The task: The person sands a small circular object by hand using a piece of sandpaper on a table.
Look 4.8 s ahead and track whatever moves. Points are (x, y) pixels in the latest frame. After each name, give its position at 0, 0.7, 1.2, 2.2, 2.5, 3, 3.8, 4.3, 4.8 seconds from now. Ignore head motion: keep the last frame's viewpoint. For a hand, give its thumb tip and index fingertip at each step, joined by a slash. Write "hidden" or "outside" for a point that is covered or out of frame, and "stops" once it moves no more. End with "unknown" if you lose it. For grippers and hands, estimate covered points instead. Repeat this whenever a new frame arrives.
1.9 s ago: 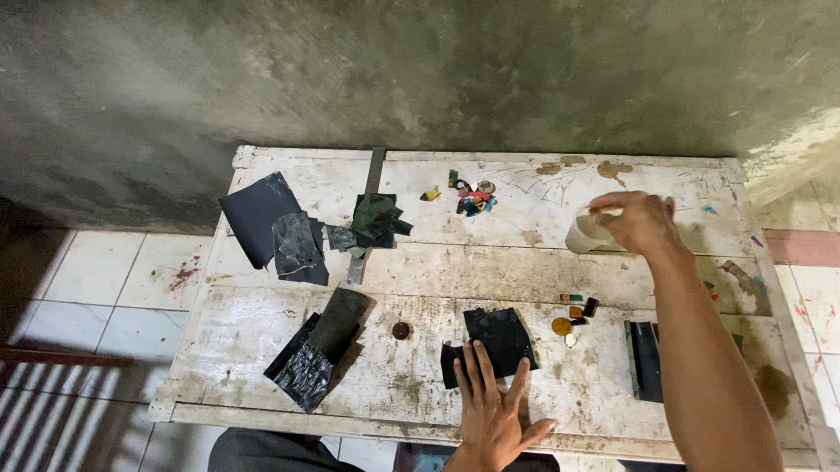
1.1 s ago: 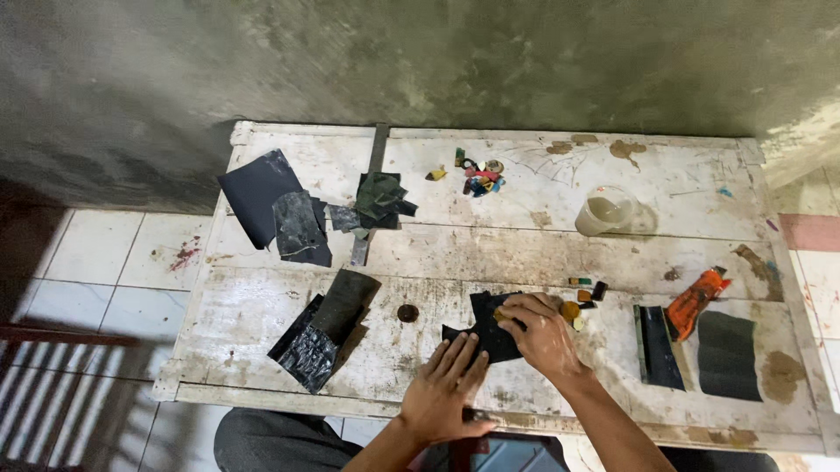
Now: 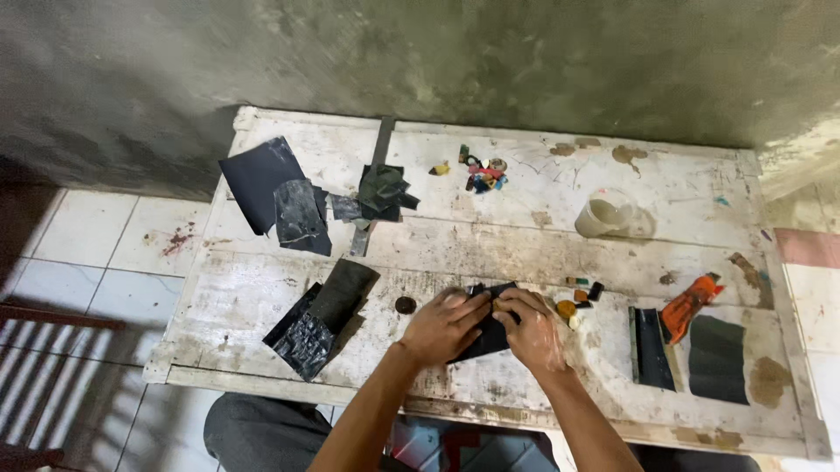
small amber disc: hidden (500, 311) (502, 330) (508, 295) (508, 328) (510, 330) (511, 291) (506, 289) (503, 289)
right hand: (495, 308)/(497, 304) (500, 315)/(501, 311) (505, 334)/(501, 330) (509, 300)/(509, 294) (509, 332)/(506, 330) (510, 334)/(511, 329) (510, 293)/(511, 289) (504, 290)/(507, 287) (504, 289)/(503, 286)

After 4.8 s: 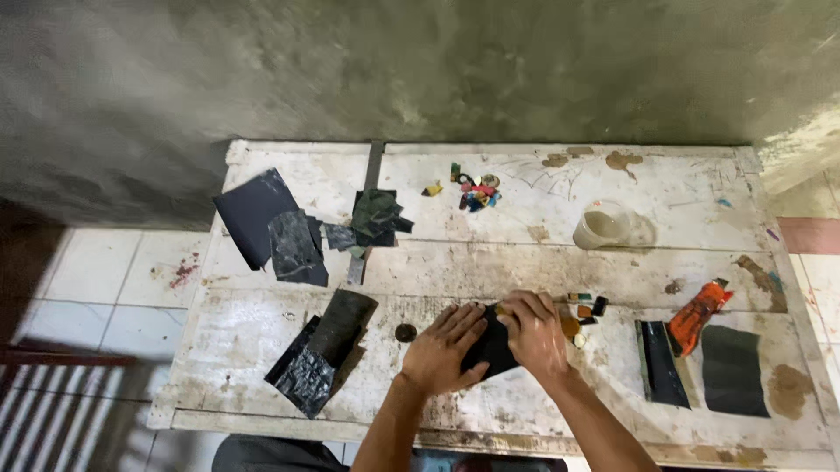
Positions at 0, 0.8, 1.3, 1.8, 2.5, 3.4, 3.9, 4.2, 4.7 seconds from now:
small amber disc: (501, 311) (505, 348) (506, 327) (508, 316) (508, 347) (507, 324) (501, 360) (500, 320) (505, 314)
right hand: (502, 310)/(501, 308) (508, 350)/(506, 349) (508, 331)/(506, 330) (504, 319)/(508, 317) (508, 352)/(509, 347) (506, 326)/(507, 326) (500, 362)/(499, 360) (501, 322)/(503, 325) (503, 317)/(505, 313)

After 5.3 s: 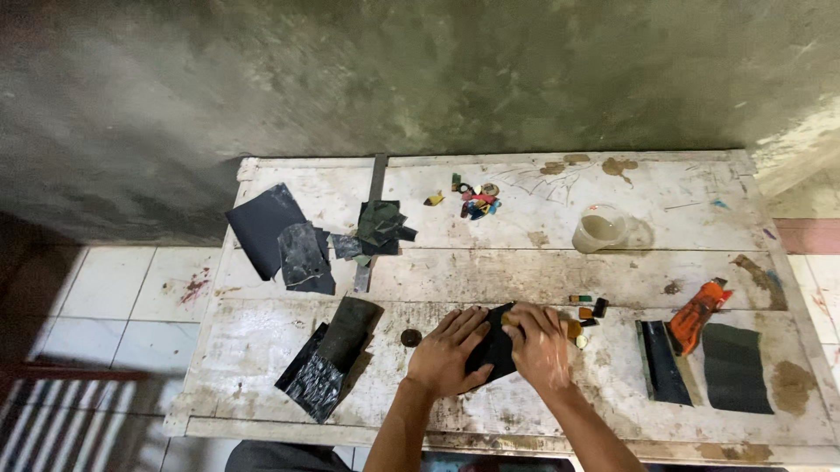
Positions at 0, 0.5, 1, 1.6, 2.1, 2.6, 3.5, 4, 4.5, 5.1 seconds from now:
small amber disc: (508, 320) (508, 317) (505, 335) (504, 332) (503, 361) (504, 362) (505, 314) (505, 346) (508, 364) (510, 361)
right hand: (507, 324)/(507, 318) (507, 321)/(508, 319) (506, 338)/(508, 335) (505, 333)/(505, 332) (509, 365)/(506, 365) (504, 367)/(503, 365) (507, 318)/(506, 316) (506, 353)/(505, 350) (510, 371)/(511, 368) (515, 365)/(512, 361)

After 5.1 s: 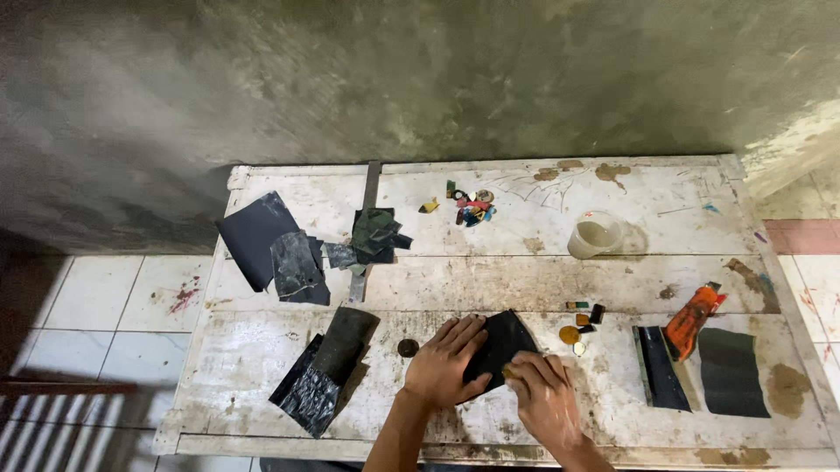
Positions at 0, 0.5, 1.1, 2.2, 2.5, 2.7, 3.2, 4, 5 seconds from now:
small amber disc: (508, 371) (507, 368) (505, 361) (503, 322) (504, 372) (503, 329) (503, 353) (508, 322) (507, 347)
right hand: (513, 375)/(510, 371) (508, 373)/(507, 372) (508, 366)/(506, 365) (501, 325)/(503, 326) (505, 379)/(505, 375) (506, 333)/(505, 328) (508, 356)/(504, 357) (508, 326)/(508, 321) (511, 351)/(509, 348)

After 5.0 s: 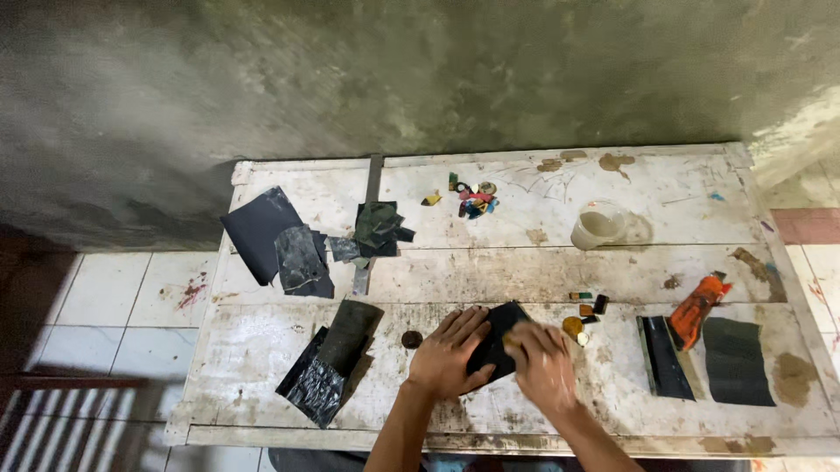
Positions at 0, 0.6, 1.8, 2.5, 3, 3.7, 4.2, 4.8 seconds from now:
small amber disc: (509, 338) (506, 346) (509, 355) (511, 331) (510, 364) (509, 337) (512, 358) (514, 358)
right hand: (513, 342)/(511, 339) (511, 349)/(509, 350) (515, 358)/(513, 359) (512, 332)/(514, 333) (512, 368)/(511, 366) (511, 339)/(511, 338) (515, 363)/(514, 362) (518, 366)/(516, 362)

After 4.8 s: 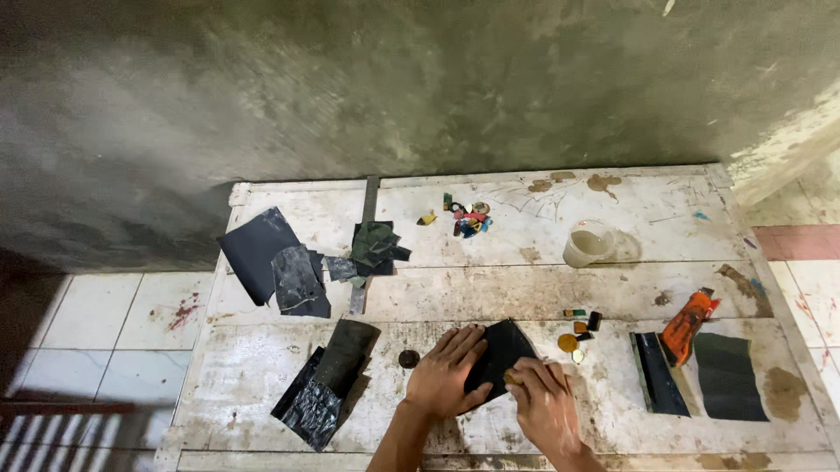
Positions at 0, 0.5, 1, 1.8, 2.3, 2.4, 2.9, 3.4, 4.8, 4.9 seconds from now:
small amber disc: (511, 376) (507, 367) (505, 331) (509, 380) (509, 334) (508, 362) (511, 325) (509, 331) (549, 367) (539, 353)
right hand: (515, 384)/(513, 380) (508, 370)/(508, 368) (506, 334)/(506, 332) (512, 386)/(508, 380) (511, 340)/(510, 336) (511, 366)/(509, 369) (511, 326)/(509, 322) (510, 334)/(510, 334) (565, 375)/(544, 351) (557, 364)/(537, 341)

